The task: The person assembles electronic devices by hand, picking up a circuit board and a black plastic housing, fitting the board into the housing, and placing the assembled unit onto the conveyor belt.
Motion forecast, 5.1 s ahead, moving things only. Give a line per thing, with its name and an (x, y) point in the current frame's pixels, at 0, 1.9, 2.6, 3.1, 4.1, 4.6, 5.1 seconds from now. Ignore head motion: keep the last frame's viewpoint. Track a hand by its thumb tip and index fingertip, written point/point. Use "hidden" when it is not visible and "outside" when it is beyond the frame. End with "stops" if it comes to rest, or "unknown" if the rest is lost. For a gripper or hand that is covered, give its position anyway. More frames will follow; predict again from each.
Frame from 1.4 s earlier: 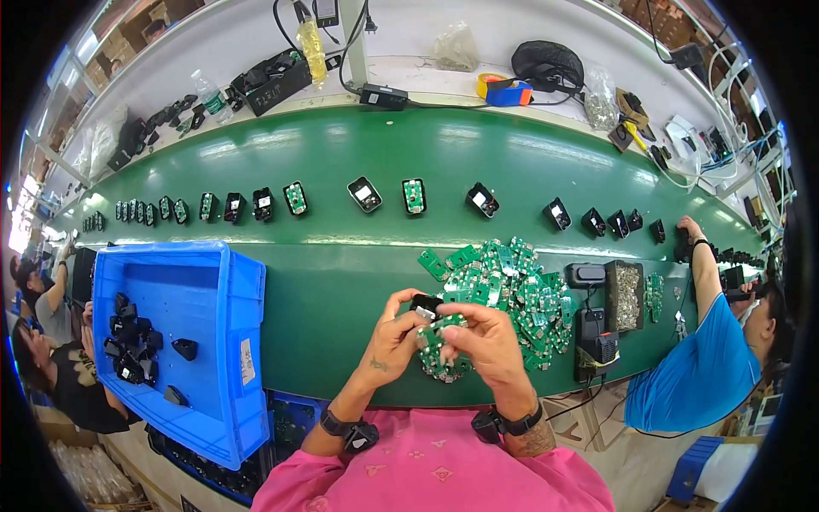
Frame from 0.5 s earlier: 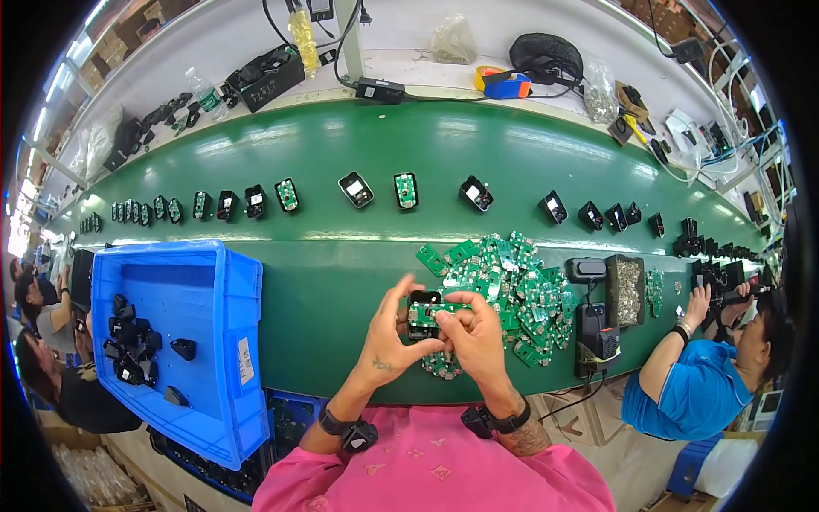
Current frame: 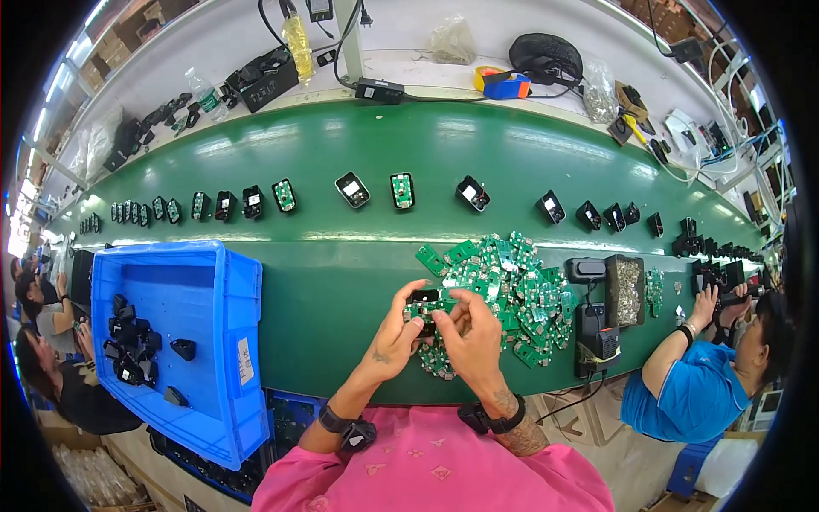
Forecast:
black plastic housing: (424, 310) (427, 310) (437, 308) (435, 297) (433, 309) (341, 256) (319, 228)
green circuit board: (429, 307) (442, 326) (452, 316) (437, 322) (433, 307) (341, 255) (319, 227)
left hand: (421, 321)/(422, 283) (427, 341)/(443, 301) (431, 335)/(430, 290) (418, 317)/(428, 285) (422, 306)/(429, 281) (333, 256)/(336, 235) (324, 198)/(302, 162)
right hand: (440, 314)/(450, 298) (442, 334)/(444, 339) (445, 319)/(445, 321) (435, 327)/(442, 338) (438, 305)/(435, 278) (426, 303)/(428, 276) (448, 294)/(454, 277)

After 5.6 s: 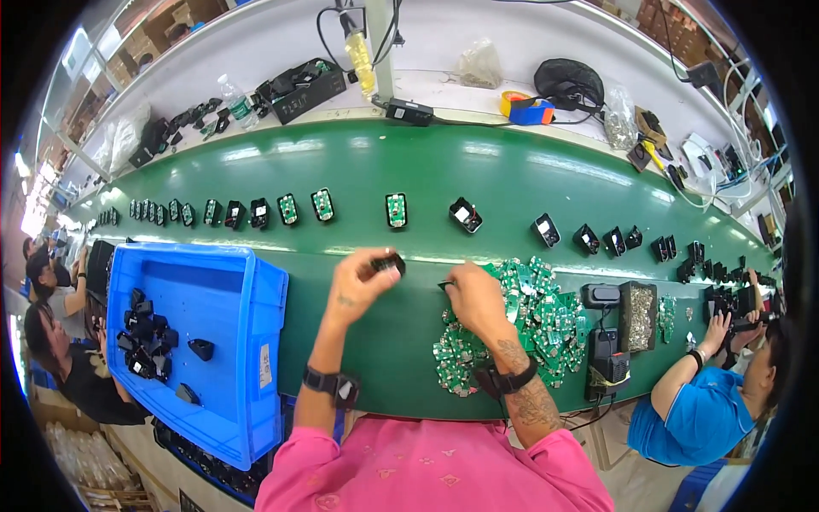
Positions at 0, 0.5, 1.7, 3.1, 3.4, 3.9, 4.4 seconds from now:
black plastic housing: (389, 265) (431, 347) (452, 315) (457, 308) (458, 308) (457, 317) (460, 326)
green circuit board: (448, 284) (449, 306) (437, 325) (444, 333) (445, 333) (446, 340) (446, 346)
left hand: (392, 273)/(390, 251) (430, 331)/(445, 341) (442, 335)/(443, 295) (440, 342)/(437, 288) (441, 342)/(440, 288) (441, 348)/(445, 299) (439, 355)/(446, 307)
right hand: (452, 287)/(452, 276) (467, 314)/(466, 305) (448, 330)/(445, 319) (458, 342)/(457, 339) (457, 342)/(456, 340) (455, 346)/(456, 343) (461, 354)/(459, 350)

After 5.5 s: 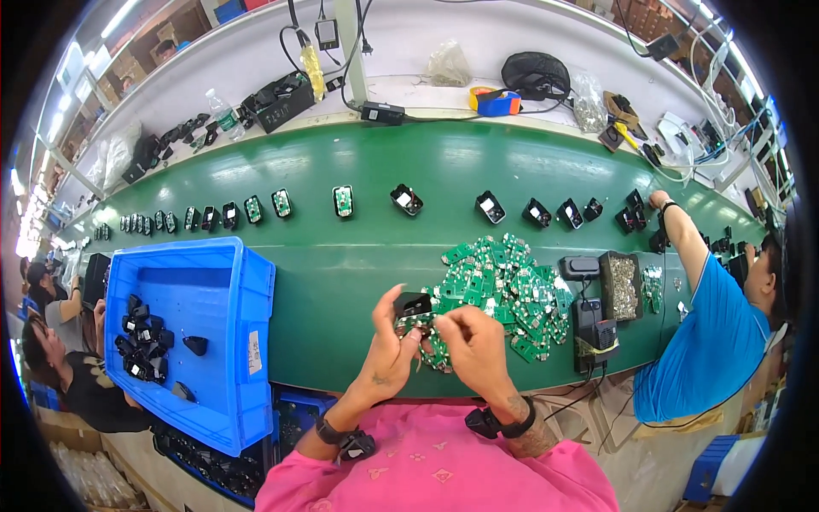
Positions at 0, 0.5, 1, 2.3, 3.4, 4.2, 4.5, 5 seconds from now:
black plastic housing: (412, 306) (449, 276) (402, 240) (441, 235) (433, 177) stops
green circuit board: (420, 323) (449, 288) (395, 256) (441, 232) (433, 177) stops
black plastic housing: (407, 200) (407, 200) (407, 200) (407, 200) (396, 197) (441, 259) (443, 258) (436, 266)
left hand: (417, 336)/(404, 293) (451, 331)/(460, 290) (422, 303)/(429, 274) (438, 266)/(446, 247) (406, 217)/(378, 190) (439, 291)/(445, 306) (434, 285)/(441, 299) (441, 297)/(430, 290)
right hand: (438, 326)/(437, 328) (454, 334)/(458, 328) (432, 301)/(440, 312) (453, 266)/(451, 243) (461, 304)/(463, 283) (470, 296)/(476, 295) stops

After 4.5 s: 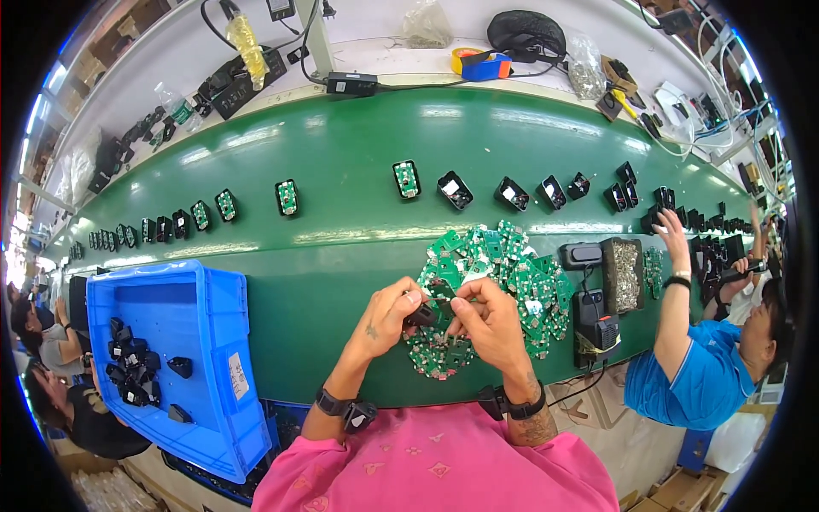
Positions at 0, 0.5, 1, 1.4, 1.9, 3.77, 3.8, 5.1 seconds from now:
black plastic housing: (418, 314) (411, 303) (419, 291) (426, 300) (419, 294) (422, 292) (426, 295) (444, 303)
green circuit board: (443, 298) (442, 300) (422, 309) (427, 319) (427, 324) (440, 315) (437, 320) (449, 326)
left hand: (415, 294)/(425, 304) (424, 301)/(412, 291) (433, 315)/(425, 270) (440, 318)/(428, 279) (418, 306)/(418, 273) (403, 295)/(404, 270) (406, 297)/(407, 272) (428, 313)/(424, 279)
right hand: (455, 303)/(458, 299) (457, 306)/(459, 298) (450, 320)/(443, 314) (441, 313)/(434, 308) (440, 319)/(441, 319) (446, 316)/(441, 317) (447, 317)/(443, 318) (449, 309)/(460, 311)

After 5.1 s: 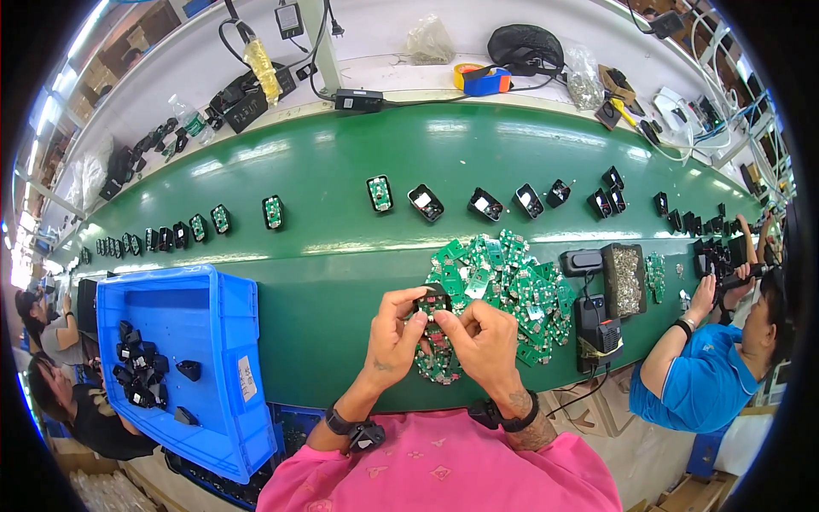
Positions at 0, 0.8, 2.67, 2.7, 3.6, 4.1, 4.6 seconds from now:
black plastic housing: (433, 305) (427, 302) (323, 190) stops
green circuit board: (434, 325) (427, 302) (323, 189) stops
black plastic housing: (426, 202) (426, 202) (400, 248) (405, 255) (440, 299) (440, 271) (454, 298)
green circuit board: hidden hidden (456, 256) (457, 255) (437, 294) (433, 291) (439, 305)
left hand: (424, 319)/(420, 286) (423, 310)/(428, 279) (414, 261)/(400, 234) (407, 265)/(397, 238) (459, 323)/(419, 266) (440, 304)/(429, 260) (447, 318)/(452, 284)
right hand: (444, 315)/(456, 318) (439, 308)/(435, 278) (468, 264)/(469, 256) (469, 264)/(469, 256) (455, 305)/(448, 290) (450, 318)/(442, 306) (450, 314)/(443, 304)

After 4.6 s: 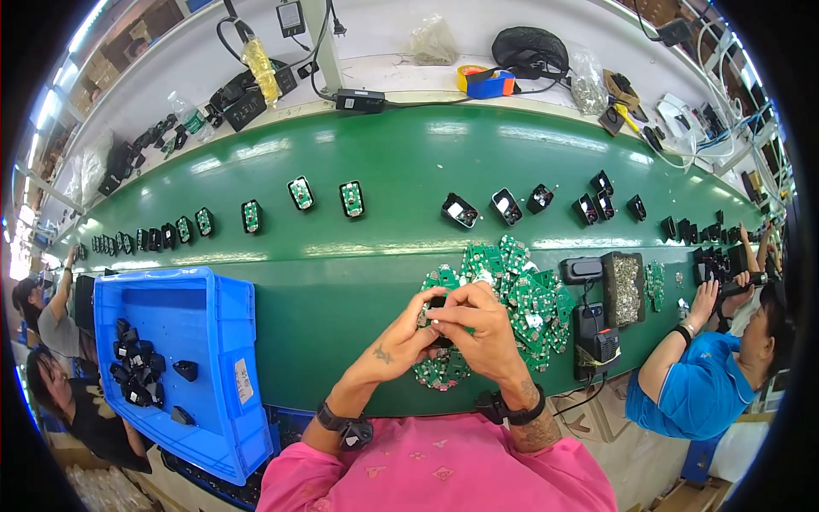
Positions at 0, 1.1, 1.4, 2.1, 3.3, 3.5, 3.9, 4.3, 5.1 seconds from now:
black plastic housing: (436, 314) (436, 315) (437, 316) (426, 296) (434, 292) (437, 292) (426, 301) (433, 295) (431, 297)
green circuit board: (429, 314) (433, 332) (433, 334) (433, 307) (437, 315) (435, 314) (436, 309) (434, 307) (431, 299)
left hand: (437, 328)/(443, 292) (427, 343)/(432, 285) (427, 344)/(432, 289) (430, 326)/(420, 282) (430, 317)/(432, 285) (426, 316)/(433, 286) (423, 314)/(427, 281) (425, 307)/(424, 279) (426, 307)/(428, 275)
right hand: (439, 324)/(432, 314) (449, 343)/(450, 343) (444, 344)/(449, 345) (442, 317)/(451, 311) (446, 316)/(449, 313) (444, 317)/(445, 312) (446, 313)/(449, 314) (444, 306)/(453, 311) (438, 299)/(437, 274)

